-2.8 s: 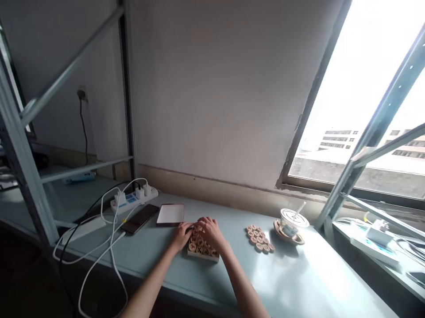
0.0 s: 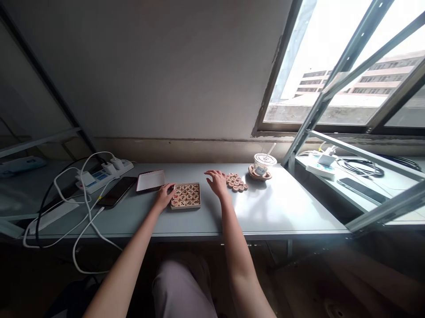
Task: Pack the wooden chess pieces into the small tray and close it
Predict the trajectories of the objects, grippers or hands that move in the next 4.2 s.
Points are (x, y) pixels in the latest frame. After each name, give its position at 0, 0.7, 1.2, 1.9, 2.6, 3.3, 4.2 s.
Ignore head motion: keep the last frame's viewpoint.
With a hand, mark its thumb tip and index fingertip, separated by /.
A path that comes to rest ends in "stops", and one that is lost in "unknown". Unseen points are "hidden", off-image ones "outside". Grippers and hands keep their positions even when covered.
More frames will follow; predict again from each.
round wooden chess piece: (194, 187) (194, 188) (222, 180) hidden hidden hidden hidden
round wooden chess piece: hidden hidden hidden hidden (193, 188) (195, 186) (202, 181)
right hand: (207, 178)/(204, 174) (189, 190)/(189, 188) (224, 185)/(219, 179) (173, 203)/(172, 198) (195, 193)/(190, 190) (194, 188)/(196, 185) (203, 178)/(204, 178)

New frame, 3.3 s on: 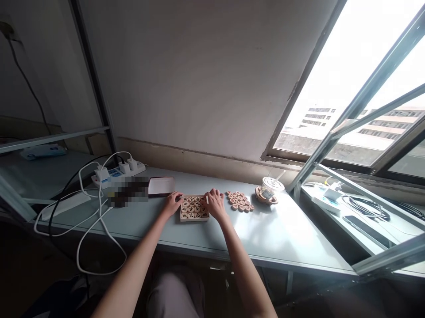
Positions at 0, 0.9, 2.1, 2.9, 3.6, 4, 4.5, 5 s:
round wooden chess piece: (205, 199) (212, 195) (225, 194) (225, 194) hidden hidden hidden hidden
round wooden chess piece: hidden (204, 205) (203, 205) (202, 204) (222, 200) hidden hidden hidden
right hand: (203, 200)/(205, 198) (212, 192)/(213, 192) (200, 204)/(200, 202) (203, 206)/(200, 203) (222, 199)/(222, 197) (227, 197)/(227, 197) (227, 197)/(228, 196) (201, 210)/(202, 210)

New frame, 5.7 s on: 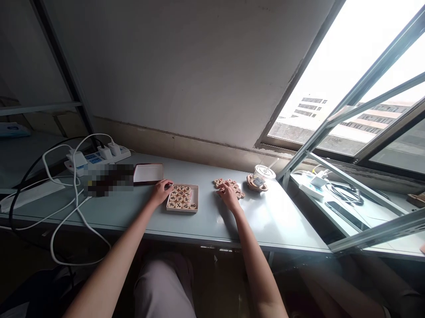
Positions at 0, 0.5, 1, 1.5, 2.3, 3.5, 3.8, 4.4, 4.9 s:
round wooden chess piece: (193, 208) (193, 208) (191, 206) (192, 203) (223, 193) hidden hidden hidden hidden
round wooden chess piece: (187, 188) (187, 188) (187, 188) (187, 188) (187, 188) (214, 182) hidden hidden hidden
round wooden chess piece: hidden hidden hidden hidden (187, 195) (187, 195) (188, 192) (213, 186) hidden
right hand: (218, 191)/(218, 189) (220, 190)/(221, 190) (189, 205)/(191, 204) (191, 204)/(189, 201) (224, 190)/(224, 189) (215, 182)/(215, 179) (191, 195)/(189, 191) (212, 185)/(215, 184) (190, 197)/(188, 195)

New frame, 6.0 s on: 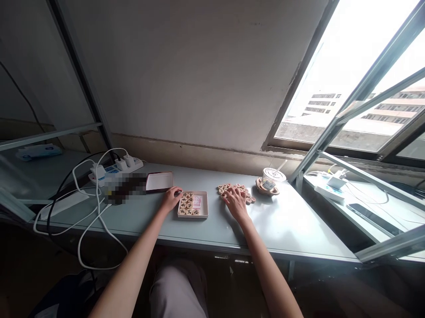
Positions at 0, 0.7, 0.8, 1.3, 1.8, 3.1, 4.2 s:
round wooden chess piece: (195, 212) (195, 212) (198, 209) (227, 202) hidden hidden hidden
round wooden chess piece: (189, 195) (189, 195) (189, 195) (189, 195) (189, 195) (189, 195) (203, 185)
right hand: (226, 197)/(224, 195) (195, 214)/(197, 209) (195, 213)/(197, 209) (228, 198)/(230, 196) (227, 202)/(232, 188) (238, 188)/(248, 183) (203, 186)/(205, 184)

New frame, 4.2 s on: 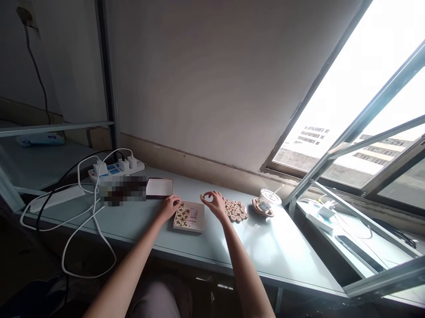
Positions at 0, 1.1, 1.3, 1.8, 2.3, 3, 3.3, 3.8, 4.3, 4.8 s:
round wooden chess piece: (187, 212) (192, 209) (211, 206) hidden hidden hidden hidden hidden hidden hidden
round wooden chess piece: (185, 217) (185, 217) (185, 217) (185, 217) (207, 210) (215, 212) hidden hidden hidden hidden
round wooden chess piece: (184, 223) (184, 223) (184, 223) (184, 223) (184, 223) (184, 223) (184, 223) (190, 221) (219, 217) hidden
right hand: (203, 198)/(205, 196) (192, 211)/(194, 207) (210, 207)/(210, 205) (188, 223)/(185, 216) (206, 212)/(208, 208) (215, 212)/(212, 210) (189, 224)/(183, 219) (192, 225)/(192, 219) (219, 218)/(220, 212) (185, 212)/(181, 204)

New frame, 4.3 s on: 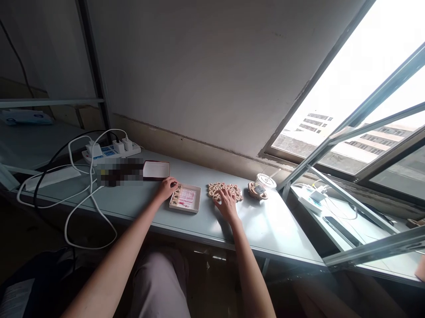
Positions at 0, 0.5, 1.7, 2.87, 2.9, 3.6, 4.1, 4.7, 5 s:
round wooden chess piece: (175, 198) (175, 198) (175, 198) (175, 198) (175, 198) (206, 192) hidden hidden hidden
round wooden chess piece: (174, 202) (174, 202) (174, 202) (174, 202) (174, 202) (174, 202) (174, 202) (204, 193) (212, 197)
right hand: (216, 199)/(216, 193) (182, 193)/(178, 186) (194, 187)/(192, 180) (191, 192)/(189, 186) (187, 193)/(185, 187) (205, 194)/(203, 191) (197, 194)/(193, 190) (200, 197)/(201, 193) (208, 198)/(207, 193)

